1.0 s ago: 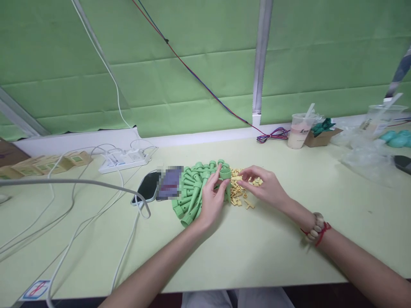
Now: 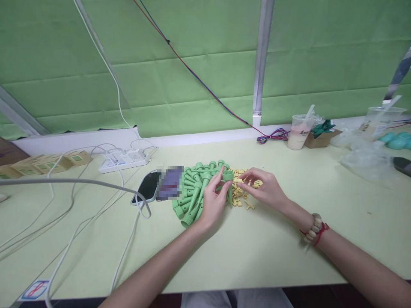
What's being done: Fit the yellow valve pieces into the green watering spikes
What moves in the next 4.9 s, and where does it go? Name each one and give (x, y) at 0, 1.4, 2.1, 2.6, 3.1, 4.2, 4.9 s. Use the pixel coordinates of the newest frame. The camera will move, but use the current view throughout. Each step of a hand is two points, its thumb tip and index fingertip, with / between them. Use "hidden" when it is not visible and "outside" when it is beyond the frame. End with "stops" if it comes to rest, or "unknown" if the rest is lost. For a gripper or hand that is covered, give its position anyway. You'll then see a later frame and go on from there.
green watering spike: (229, 181) (234, 182) (262, 156) (274, 154) stops
yellow valve piece: (237, 181) (242, 184) (267, 165) (277, 157) stops
green watering spike: hidden hidden hidden (220, 183) (231, 192) stops
left hand: (231, 181)/(225, 165) (233, 187)/(237, 172) (227, 185)/(223, 172) (231, 183)/(226, 179) (237, 182)/(234, 176) (231, 177)/(232, 171) (235, 178)/(233, 171)
right hand: (238, 184)/(241, 181) (241, 176)/(248, 191) (261, 166)/(262, 165) (259, 170)/(259, 168) (262, 167)/(263, 163) (248, 173)/(246, 170) (247, 175)/(248, 182)

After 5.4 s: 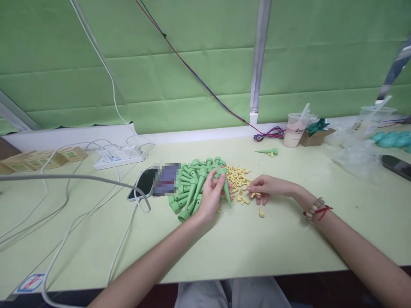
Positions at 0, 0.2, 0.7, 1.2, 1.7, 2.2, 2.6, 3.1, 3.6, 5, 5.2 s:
green watering spike: (225, 185) (224, 184) (215, 180) (214, 179) (223, 182) (230, 183) (228, 184) (230, 188) stops
yellow valve piece: (254, 196) (257, 199) (234, 247) (231, 206) (241, 172) (240, 173) (237, 179) stops
left hand: (228, 174)/(226, 169) (227, 173)/(225, 170) (216, 170)/(212, 164) (213, 169)/(211, 163) (223, 171)/(223, 163) (239, 186)/(226, 164) (244, 191)/(229, 161) (245, 197)/(235, 168) (241, 191)/(224, 163) (235, 182)/(228, 163) (235, 180)/(228, 165)
right hand: (245, 192)/(251, 198) (253, 198)/(254, 203) (239, 250)/(230, 257) (227, 207)/(226, 211) (244, 172)/(240, 168) (243, 172)/(240, 175) (241, 178)/(238, 178) (241, 182)/(237, 181) (238, 180)/(236, 181) (240, 176)/(245, 192) (240, 184)/(243, 189)

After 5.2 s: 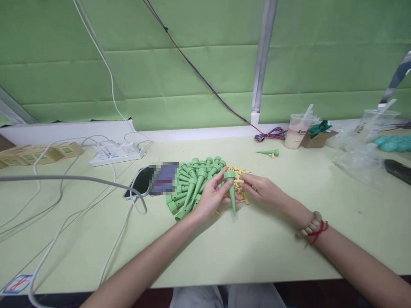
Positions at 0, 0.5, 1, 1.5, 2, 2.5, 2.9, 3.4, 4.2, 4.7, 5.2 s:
green watering spike: (231, 188) (235, 187) (234, 190) (232, 189) (223, 181) (225, 184) (223, 185) (227, 185) (229, 187) stops
yellow valve piece: hidden hidden hidden hidden hidden (242, 191) (242, 173) (244, 175) (239, 179) (241, 182) (241, 182)
left hand: (236, 181)/(229, 165) (237, 189)/(230, 165) (239, 185)/(231, 166) (239, 184)/(232, 165) (226, 174)/(221, 160) (228, 175)/(224, 165) (227, 176)/(223, 165) (228, 176)/(225, 165) (234, 180)/(230, 165) (235, 187)/(234, 166) (233, 187)/(232, 164)
right hand: (240, 185)/(244, 190) (242, 183)/(251, 200) (240, 180)/(249, 198) (237, 187)/(241, 193) (240, 197)/(243, 193) (241, 191)/(245, 193) (243, 173)/(243, 177) (243, 178)/(244, 174) (240, 180)/(240, 181) (241, 179)/(249, 193) (242, 182)/(251, 193)

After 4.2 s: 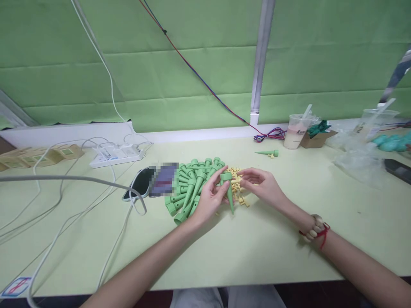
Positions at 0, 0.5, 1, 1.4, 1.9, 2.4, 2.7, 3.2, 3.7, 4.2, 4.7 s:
green watering spike: (228, 188) (230, 186) (229, 185) (228, 187) (231, 181) (233, 187) (233, 185) (230, 189) (230, 187) (231, 188) (235, 194)
yellow valve piece: (238, 180) (239, 183) (239, 183) (237, 179) (240, 182) (242, 184) (239, 186) (238, 183) (239, 184) (240, 185) (243, 187)
left hand: (233, 182)/(228, 166) (233, 188)/(233, 168) (232, 188)/(230, 165) (232, 184)/(227, 163) (233, 190)/(236, 169) (237, 190)/(231, 165) (235, 194)/(239, 172) (237, 187)/(230, 166) (234, 188)/(235, 169) (237, 188)/(231, 167) (238, 195)/(236, 172)
right hand: (239, 181)/(238, 182) (240, 180)/(248, 194) (240, 183)/(249, 194) (241, 180)/(242, 190) (241, 176)/(250, 192) (245, 187)/(254, 198) (242, 178)/(255, 196) (237, 190)/(238, 184) (239, 187)/(237, 183) (236, 192)/(236, 183) (232, 188)/(232, 180)

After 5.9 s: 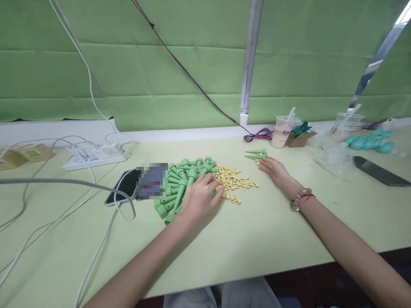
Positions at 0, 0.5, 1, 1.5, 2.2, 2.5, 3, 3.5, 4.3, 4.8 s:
green watering spike: hidden hidden hidden (222, 176) (231, 189) (226, 187) (228, 195) (234, 200) (212, 182) (219, 183)
left hand: (222, 186)/(221, 186) (225, 191)/(218, 194) (216, 192)/(212, 193) (222, 183)/(223, 171) (231, 194)/(237, 179) (230, 193)/(230, 179) (235, 200)/(231, 187) (241, 206)/(240, 192) (206, 172)/(210, 166) (212, 172)/(215, 167)
right hand: (261, 160)/(265, 157) (258, 162)/(261, 153) (261, 163)/(259, 157) (242, 177)/(236, 173) (237, 178)/(233, 176) (236, 177)/(233, 174) (235, 180)/(233, 176) (235, 179)/(234, 177) (236, 176)/(234, 174) (235, 171)/(231, 172)

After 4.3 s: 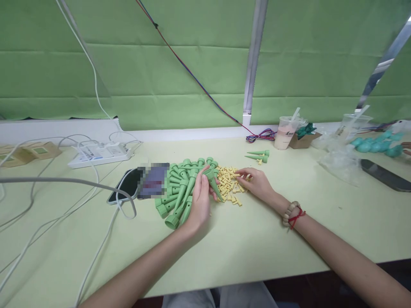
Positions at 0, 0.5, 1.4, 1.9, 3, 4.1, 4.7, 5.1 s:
green watering spike: (213, 183) (220, 185) (222, 185) (223, 190) (213, 181) (221, 183) stops
yellow valve piece: (236, 175) (234, 173) (232, 178) (230, 180) (240, 167) (231, 176) (233, 174) (236, 173)
left hand: (207, 173)/(211, 167) (213, 174)/(216, 168) (224, 177)/(223, 170) (224, 176)/(220, 175) (229, 184)/(207, 162) (222, 177)/(216, 163) (230, 185)/(217, 165) (228, 184)/(213, 164)
right hand: (238, 177)/(236, 175) (236, 172)/(233, 173) (234, 178)/(229, 177) (232, 180)/(229, 179) (242, 162)/(238, 176) (234, 175)/(230, 173) (236, 173)/(232, 176) (239, 170)/(235, 173)

